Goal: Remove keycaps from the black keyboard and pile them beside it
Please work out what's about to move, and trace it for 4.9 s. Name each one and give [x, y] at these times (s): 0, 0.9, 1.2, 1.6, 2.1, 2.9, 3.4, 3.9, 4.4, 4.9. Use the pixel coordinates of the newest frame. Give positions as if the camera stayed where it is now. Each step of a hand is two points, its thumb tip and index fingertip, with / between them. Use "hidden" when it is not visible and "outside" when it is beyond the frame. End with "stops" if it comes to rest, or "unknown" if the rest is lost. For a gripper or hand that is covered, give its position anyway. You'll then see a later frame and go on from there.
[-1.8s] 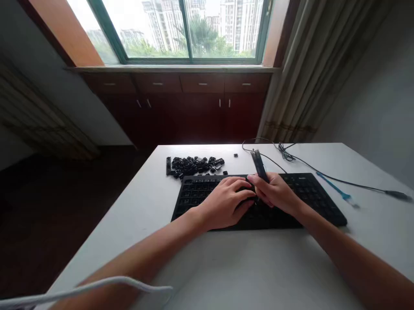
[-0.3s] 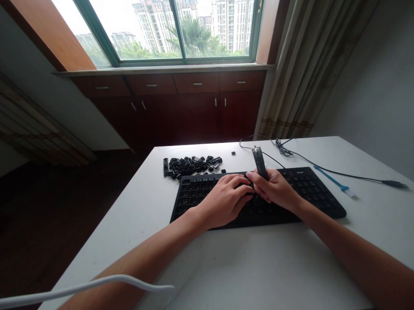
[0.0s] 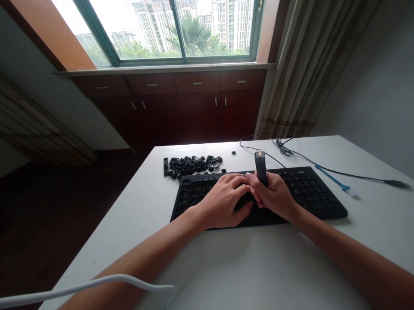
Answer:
black keycap puller: [261, 171] [266, 168] [268, 168] [269, 165] [281, 161] [279, 162] [270, 165] [265, 164] [255, 164] [258, 162]
black keycap: hidden hidden hidden hidden [250, 190] [213, 164] hidden hidden hidden hidden
left hand: [254, 204]/[257, 195] [260, 199]/[267, 182] [260, 199]/[264, 190] [258, 195]/[265, 184] [253, 195]/[255, 187] [215, 165]/[216, 163] [234, 174]/[236, 173] [247, 193]/[254, 189] stops
right hand: [247, 177]/[258, 193] [250, 171]/[259, 191] [252, 172]/[260, 193] [256, 165]/[263, 187] [265, 160]/[270, 181] [260, 163]/[267, 183] [252, 168]/[263, 188] [250, 171]/[263, 185] [242, 168]/[252, 181] [245, 164]/[253, 179]

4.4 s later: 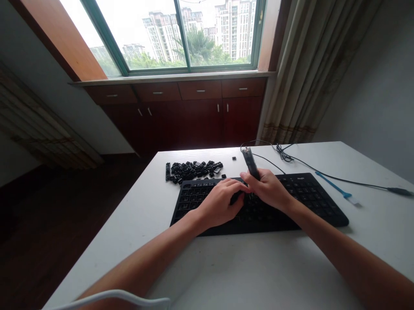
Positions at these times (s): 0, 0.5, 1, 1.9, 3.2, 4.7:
black keycap puller: [254, 170] [256, 167] [253, 169] [268, 166] [282, 165] [255, 176]
left hand: [242, 196]/[251, 195] [243, 197]/[251, 194] [248, 198]/[249, 201] [253, 196]/[259, 180] [255, 195]/[254, 190] [241, 206]/[248, 200]
right hand: [241, 174]/[250, 187] [244, 170]/[252, 185] [238, 176]/[247, 191] [254, 169]/[257, 187] [268, 163]/[266, 183] [242, 182]/[255, 199]

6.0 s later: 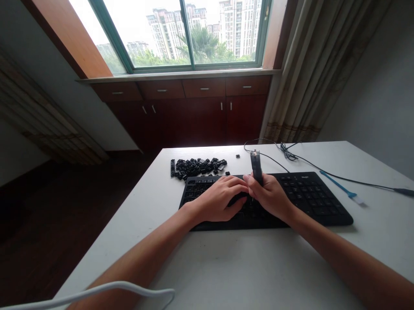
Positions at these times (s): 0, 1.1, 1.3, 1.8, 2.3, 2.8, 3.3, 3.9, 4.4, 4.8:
left hand: [246, 199]/[252, 197] [244, 197]/[255, 192] [244, 197]/[255, 193] [248, 203]/[254, 198] [248, 202]/[253, 198] [248, 201]/[253, 198] [251, 204]/[253, 199] [250, 201]/[254, 192] [255, 201]/[265, 187] [255, 202]/[265, 185]

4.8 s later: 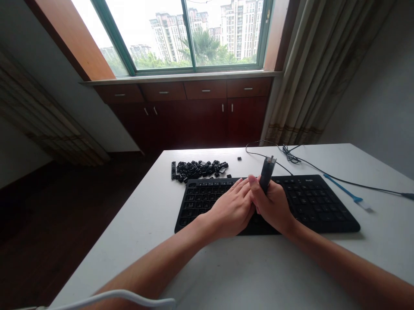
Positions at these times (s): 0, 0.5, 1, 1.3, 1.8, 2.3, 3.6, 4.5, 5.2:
black keycap puller: [266, 177] [266, 175] [265, 174] [260, 175] [267, 176] [277, 171] [275, 170] [267, 172] [257, 167]
black keycap: hidden hidden hidden hidden hidden [252, 201] [200, 168] hidden hidden
left hand: [257, 207]/[267, 189] [257, 205]/[266, 189] [258, 205]/[267, 191] [257, 205]/[264, 187] [258, 202]/[265, 187] [257, 207]/[258, 187] [203, 166]/[201, 167] [247, 203]/[253, 195] [249, 202]/[250, 195]
right hand: [249, 182]/[256, 200] [251, 179]/[257, 199] [250, 177]/[256, 196] [245, 179]/[254, 196] [252, 175]/[258, 195] [259, 170]/[265, 193] [257, 172]/[263, 193] [252, 178]/[262, 194] [245, 173]/[254, 186]

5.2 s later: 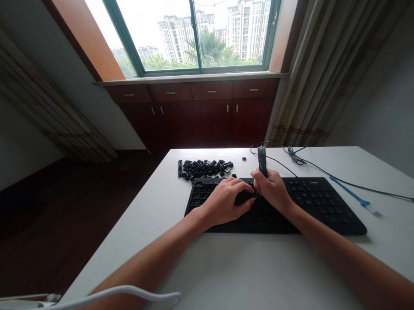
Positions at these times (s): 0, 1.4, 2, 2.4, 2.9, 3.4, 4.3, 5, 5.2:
black keycap puller: [263, 166] [264, 171] [273, 167] [282, 164] [278, 165] [268, 171] [259, 179] [259, 172] [261, 174]
black keycap: hidden hidden [255, 190] [251, 187] [219, 170] hidden hidden hidden hidden
left hand: [254, 201]/[255, 194] [261, 198]/[265, 177] [259, 194]/[264, 182] [251, 191]/[253, 187] [220, 169]/[223, 169] [243, 187]/[245, 185] [246, 200]/[249, 199] stops
right hand: [251, 173]/[259, 185] [252, 174]/[258, 186] [259, 166]/[262, 183] [267, 162]/[269, 180] [262, 165]/[267, 182] [252, 177]/[263, 191] [247, 184]/[255, 197] [247, 178]/[255, 192] [248, 178]/[258, 194]

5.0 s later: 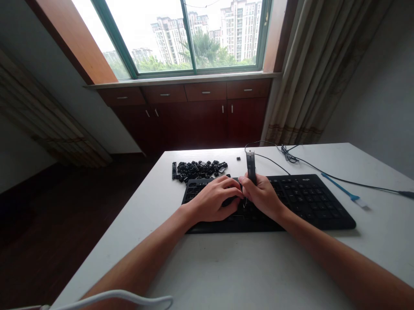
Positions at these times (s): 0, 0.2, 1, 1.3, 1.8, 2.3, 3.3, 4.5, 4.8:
left hand: [238, 201]/[245, 200] [238, 201]/[245, 200] [239, 212]/[246, 205] [243, 208]/[245, 204] [245, 207]/[246, 202] [243, 211]/[244, 201] [244, 205]/[245, 196] stops

